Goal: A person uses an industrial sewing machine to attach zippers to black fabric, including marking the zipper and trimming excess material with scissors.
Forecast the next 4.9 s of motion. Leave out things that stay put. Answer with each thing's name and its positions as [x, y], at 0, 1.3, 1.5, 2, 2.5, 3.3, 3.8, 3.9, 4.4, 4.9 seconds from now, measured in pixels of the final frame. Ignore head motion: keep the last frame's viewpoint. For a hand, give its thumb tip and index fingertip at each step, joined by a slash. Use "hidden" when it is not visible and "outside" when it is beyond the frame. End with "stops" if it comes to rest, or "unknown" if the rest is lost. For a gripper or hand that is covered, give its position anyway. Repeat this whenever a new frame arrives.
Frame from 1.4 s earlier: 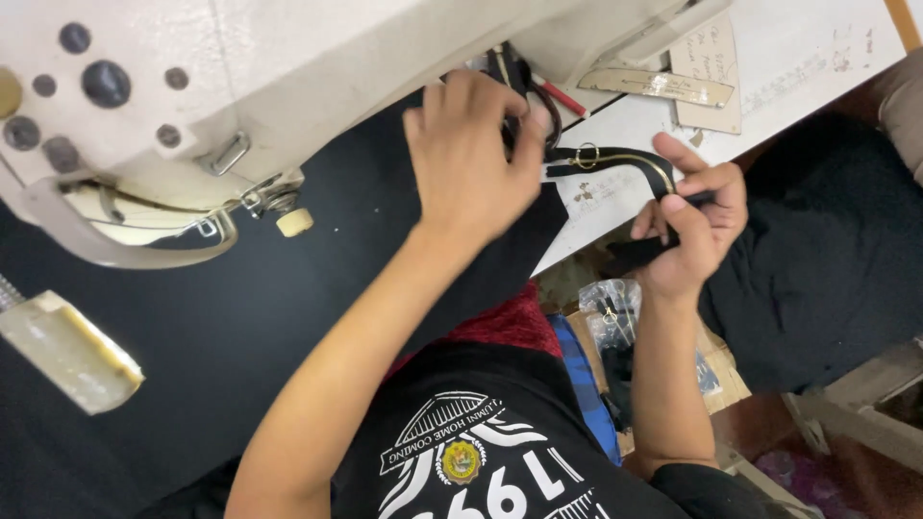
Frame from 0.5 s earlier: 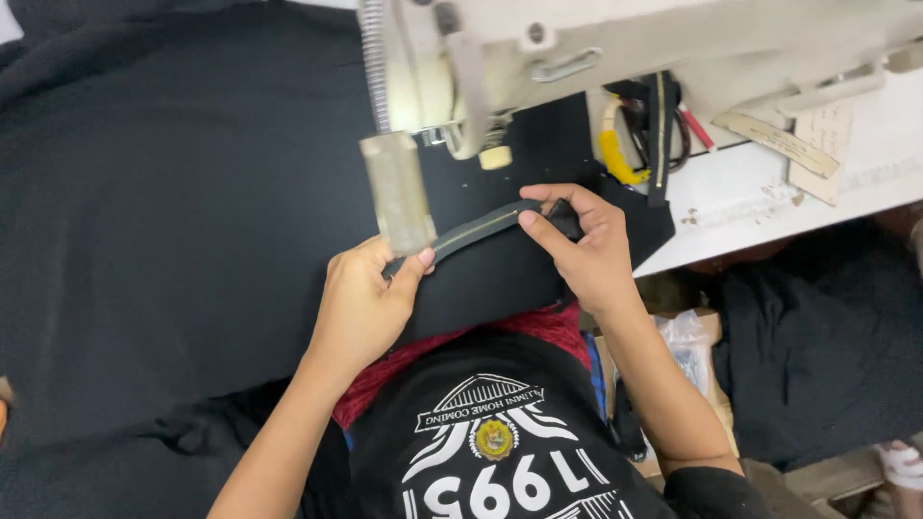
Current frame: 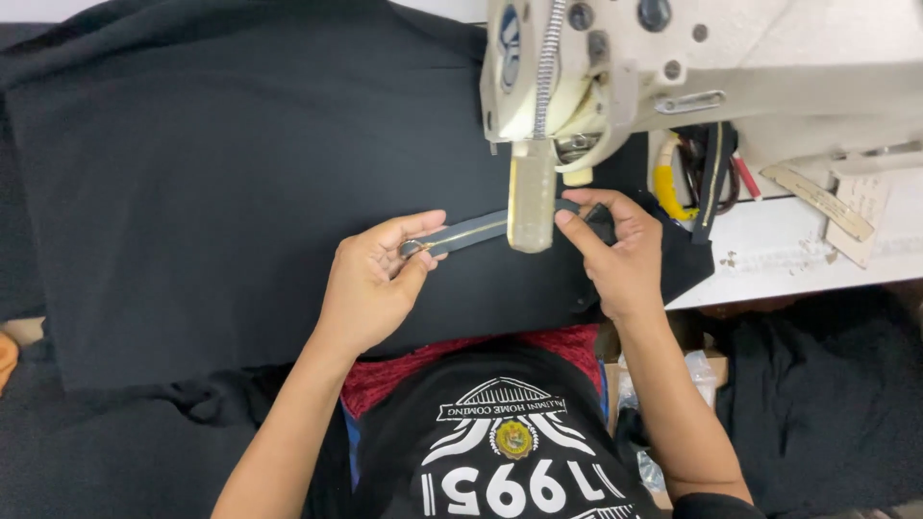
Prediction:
black zipper with gold teeth and ring pull: [490, 226] [658, 253] [738, 276] [743, 308] [543, 292] [442, 258] [441, 253] [443, 252] [447, 238] [457, 242]
red marking pencil with white tip: [746, 176] [746, 176] [746, 176] [628, 209] [478, 252] [371, 208] [367, 204] [368, 207] [370, 219] [369, 232]
left hand: [424, 257]/[443, 217] [619, 252]/[636, 240] [724, 194]/[738, 194] [818, 197]/[800, 204] [537, 243]/[522, 250] [419, 181]/[424, 194] [413, 176]/[413, 189] [415, 181]/[415, 191] [392, 186]/[406, 177] [379, 224]/[400, 207]
right hand: [561, 215]/[570, 198] [699, 215]/[688, 195] [782, 253]/[769, 226] [787, 291]/[743, 252] [550, 269]/[505, 275] [444, 220]/[405, 237] [466, 203]/[404, 236] [463, 203]/[402, 236] [440, 214]/[418, 207] [453, 215]/[437, 201]

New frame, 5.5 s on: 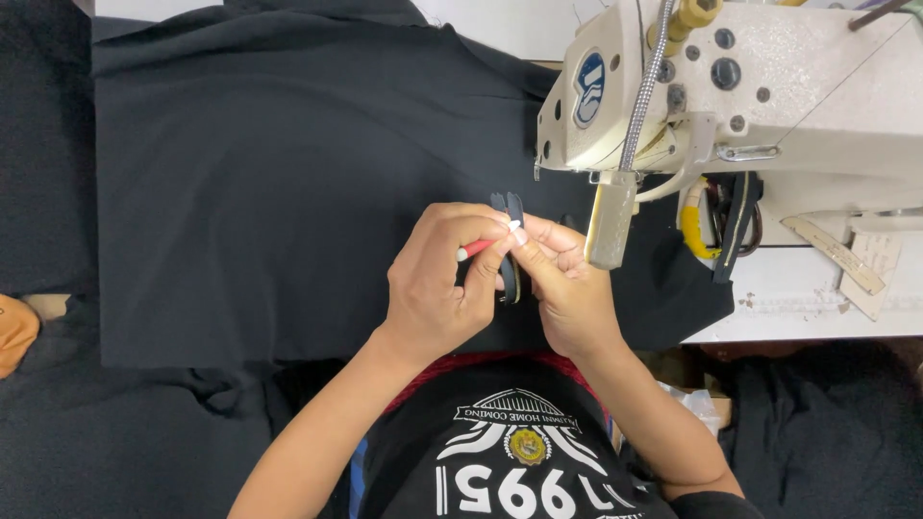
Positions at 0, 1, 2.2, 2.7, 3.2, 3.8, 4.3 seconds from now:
black zipper with gold teeth and ring pull: [511, 262] [524, 271] [543, 269] [541, 261] stops
red marking pencil with white tip: [485, 244] [500, 255] [532, 254] [524, 224] [511, 261] [518, 261] [515, 235]
left hand: [510, 229]/[504, 230] [517, 239]/[527, 241] [546, 237]/[555, 242] [534, 209]/[539, 215] [535, 242]/[537, 254] [536, 239]/[543, 251] [528, 219]/[535, 226]
right hand: [510, 232]/[494, 215] [526, 244]/[503, 224] [552, 249]/[530, 242] [546, 234]/[527, 221] [548, 237]/[530, 220] [552, 243]/[535, 235] [555, 234]/[536, 234]

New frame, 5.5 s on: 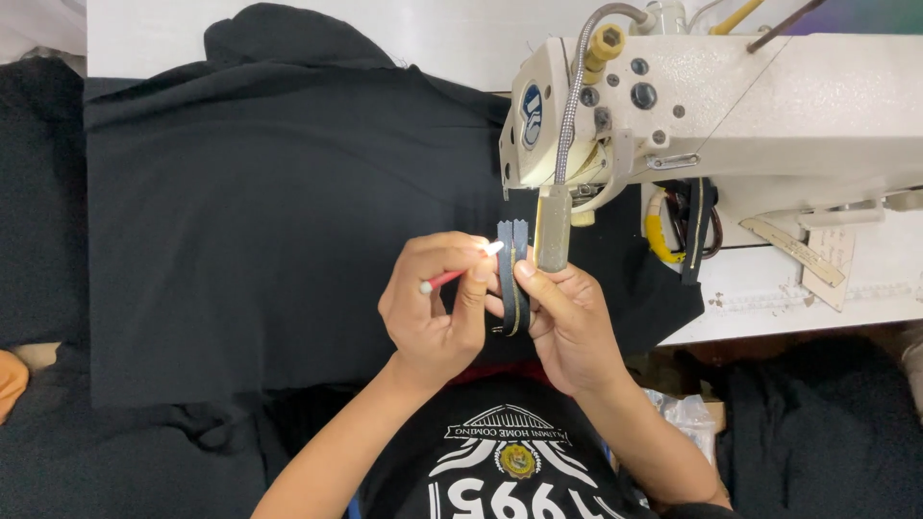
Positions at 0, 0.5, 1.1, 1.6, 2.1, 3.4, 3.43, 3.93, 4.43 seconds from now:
black zipper with gold teeth and ring pull: [512, 285] [515, 282] [517, 291] [518, 294] [510, 293] [490, 296] [488, 297] [487, 293] [434, 272]
red marking pencil with white tip: [457, 271] [443, 260] [488, 298] [489, 295] [485, 273] [455, 290] [457, 293] [466, 290] [419, 280]
left hand: [484, 255]/[482, 261] [465, 244]/[458, 247] [518, 272]/[522, 283] [512, 269]/[519, 279] [508, 250]/[511, 257] [483, 267]/[486, 265] [491, 270]/[489, 268] [507, 271]/[504, 283] [441, 255]/[443, 264]
right hand: [518, 263]/[496, 258] [510, 261]/[490, 251] [529, 272]/[512, 271] [528, 273]/[510, 272] [523, 273]/[506, 275] [520, 260]/[506, 235] [519, 260]/[503, 236] [518, 260]/[495, 241] [642, 168]/[647, 166]

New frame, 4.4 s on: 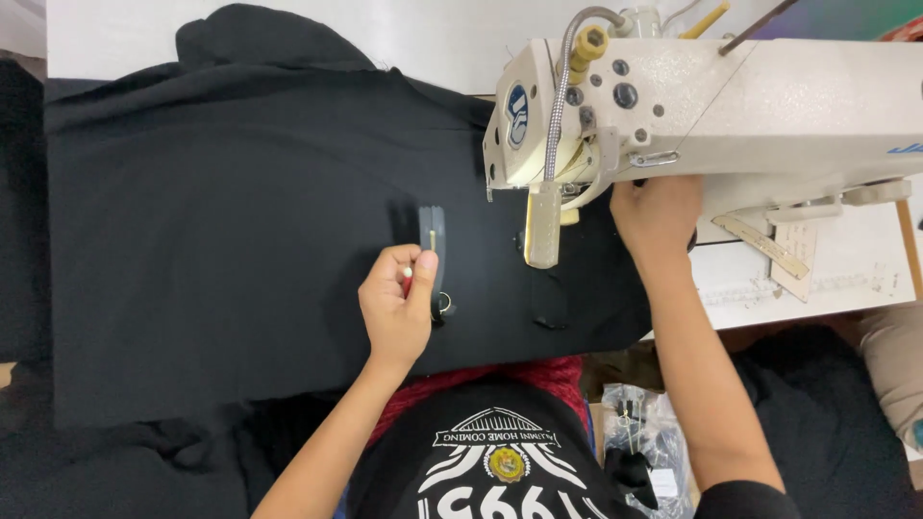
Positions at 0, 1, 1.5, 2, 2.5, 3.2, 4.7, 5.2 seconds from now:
black zipper with gold teeth and ring pull: [434, 267] [443, 296] [409, 225] [409, 225] [409, 225] [411, 217] [325, 117] [466, 199]
red marking pencil with white tip: [407, 281] [443, 267] [410, 187] [253, 129] [401, 209] [704, 236] [716, 224] [716, 224]
large black fabric panel: [296, 235] [296, 235] [296, 235] [309, 224] [308, 211] [305, 211] [327, 210] [318, 210]
light green cloth: hidden [861, 80] [829, 115] stops
left hand: [429, 256]/[431, 265] [457, 272]/[455, 274] [423, 190]/[414, 163] [289, 131]/[245, 102] [404, 209]/[414, 192] [379, 226]/[381, 223] [314, 126]/[319, 111] [444, 195]/[453, 178]
right hand: [621, 167]/[626, 165] outside/[886, 10] [616, 215]/[623, 210] [512, 219]/[533, 177] [504, 235]/[511, 216] [700, 237]/[705, 230] [520, 211]/[531, 196] [541, 203]/[548, 186]

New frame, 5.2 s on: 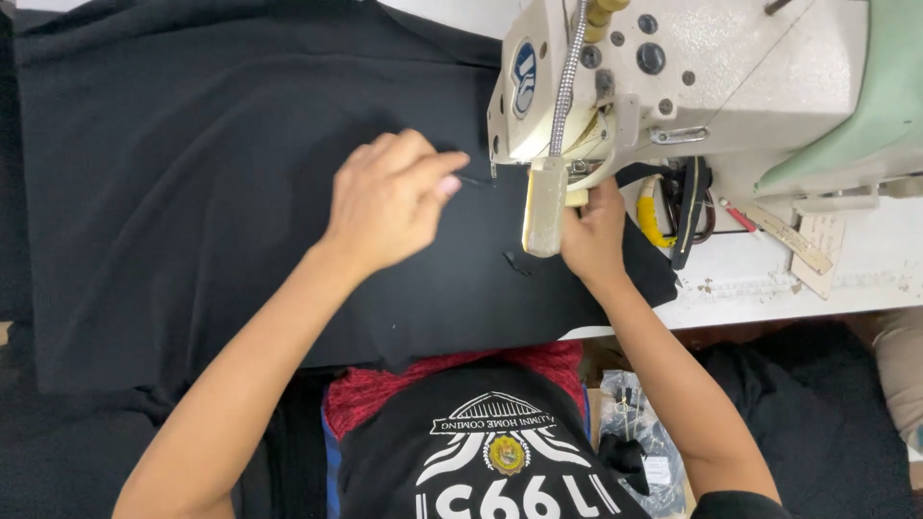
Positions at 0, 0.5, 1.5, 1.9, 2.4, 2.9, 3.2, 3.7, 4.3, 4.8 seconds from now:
black zipper with gold teeth and ring pull: [459, 180] [447, 185] [408, 198] [426, 194] [430, 190] [432, 185] [433, 184] [427, 185] stops
left hand: [440, 172]/[451, 153] [472, 194]/[476, 184] [386, 155]/[396, 140] [471, 195]/[464, 195] [464, 192]/[460, 187] [461, 181]/[461, 182] [459, 178]/[463, 177] [464, 180]/[465, 179] [465, 190]/[475, 197] [463, 200]/[474, 198]
right hand: [546, 184]/[555, 165] [599, 157]/[568, 163] [505, 203]/[499, 189] [506, 202]/[503, 186] [518, 179]/[544, 186] [518, 176]/[542, 178] [516, 186]/[531, 175] [495, 182]/[535, 156] [497, 183]/[543, 146] [512, 202]/[511, 187]

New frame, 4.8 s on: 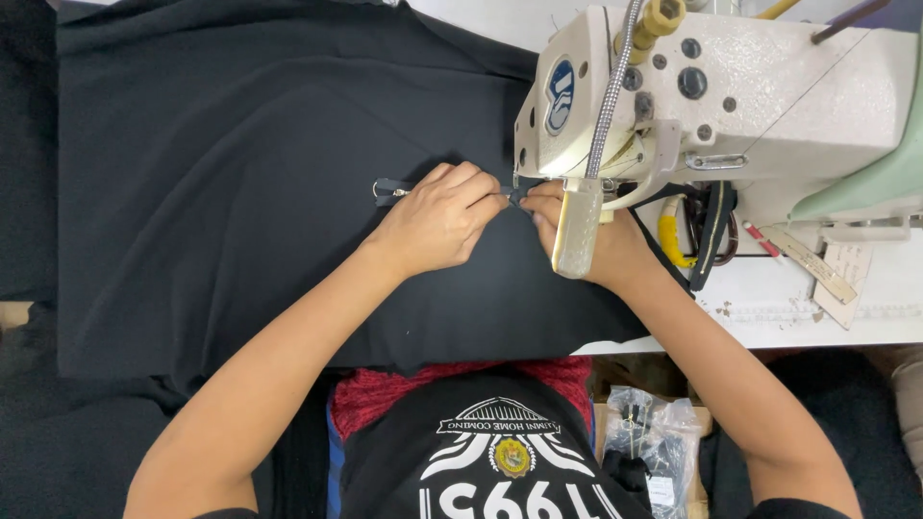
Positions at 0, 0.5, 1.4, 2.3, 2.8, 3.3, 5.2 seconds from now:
left hand: [484, 211]/[495, 209] [486, 210]/[493, 211] [488, 210]/[494, 210] [491, 205]/[512, 190] [490, 207]/[501, 201] [492, 197]/[499, 191] [492, 201]/[503, 190]
right hand: [533, 215]/[533, 200] [562, 205]/[536, 190] [529, 202]/[536, 198] [518, 212]/[518, 199] [517, 217]/[521, 199] [516, 207]/[519, 189] unknown

